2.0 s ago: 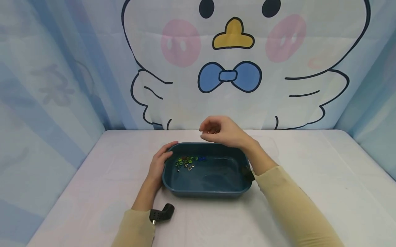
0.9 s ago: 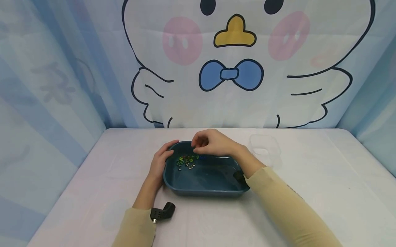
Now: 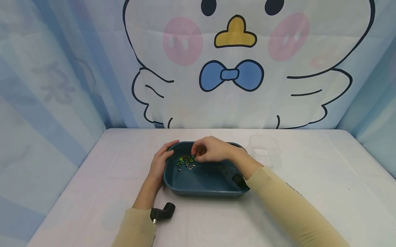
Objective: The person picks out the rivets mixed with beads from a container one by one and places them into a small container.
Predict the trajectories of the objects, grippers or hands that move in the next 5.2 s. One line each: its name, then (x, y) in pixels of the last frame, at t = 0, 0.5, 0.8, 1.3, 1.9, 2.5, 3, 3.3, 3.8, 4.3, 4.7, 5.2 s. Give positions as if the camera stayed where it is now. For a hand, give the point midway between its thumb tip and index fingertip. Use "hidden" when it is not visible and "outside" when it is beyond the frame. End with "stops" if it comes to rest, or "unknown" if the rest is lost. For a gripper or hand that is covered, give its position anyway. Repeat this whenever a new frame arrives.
small silver rivet: (194, 165) (194, 165) (194, 165) (194, 165) (196, 167) (195, 166) (195, 163) (193, 160) (192, 156) (191, 152) (192, 148) (198, 143)
right hand: (196, 157) (197, 161) (197, 163) (196, 165) (199, 169) (198, 166) (197, 163) (196, 160) (194, 155) (193, 151) (194, 148) (200, 143)

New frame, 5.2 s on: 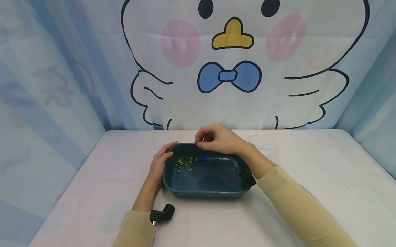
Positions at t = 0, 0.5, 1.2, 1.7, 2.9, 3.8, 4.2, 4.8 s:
small silver rivet: (196, 144) (203, 142) (220, 142) (232, 142) (253, 144) (256, 153) stops
right hand: (198, 144) (205, 142) (223, 142) (234, 143) (254, 144) (253, 140) (251, 139) (248, 136)

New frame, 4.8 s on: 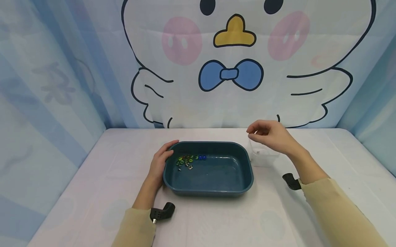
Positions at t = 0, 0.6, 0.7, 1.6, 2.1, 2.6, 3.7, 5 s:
right hand: (249, 135) (240, 131) (238, 131) (227, 129) (213, 129) (202, 133) (192, 146) (192, 160)

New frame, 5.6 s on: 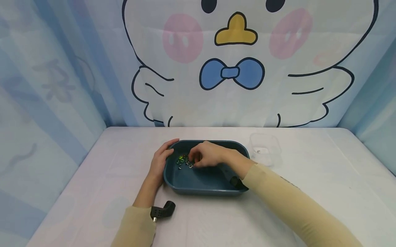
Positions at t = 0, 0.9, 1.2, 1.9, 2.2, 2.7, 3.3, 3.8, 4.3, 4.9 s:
small silver rivet: (190, 166) (193, 165) (194, 164) (194, 164) (192, 160) (194, 150) (196, 146) (201, 142) (207, 138) (218, 137)
right hand: (194, 163) (197, 167) (199, 168) (197, 166) (194, 160) (197, 150) (198, 147) (203, 143) (210, 139) (221, 138)

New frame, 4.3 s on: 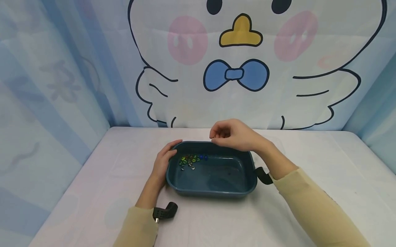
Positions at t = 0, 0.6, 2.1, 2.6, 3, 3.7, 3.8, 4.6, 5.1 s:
small silver rivet: (211, 139) (222, 138) (259, 142) (259, 154) stops
right hand: (214, 140) (225, 139) (260, 142) (262, 143) (261, 140) (253, 134) (251, 132) (227, 125) (214, 128)

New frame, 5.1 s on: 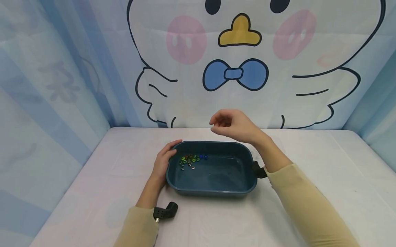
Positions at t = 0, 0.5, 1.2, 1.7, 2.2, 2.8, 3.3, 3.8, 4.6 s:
right hand: (213, 128) (203, 134) (195, 145) (194, 154) (194, 160) (194, 165) (196, 168) stops

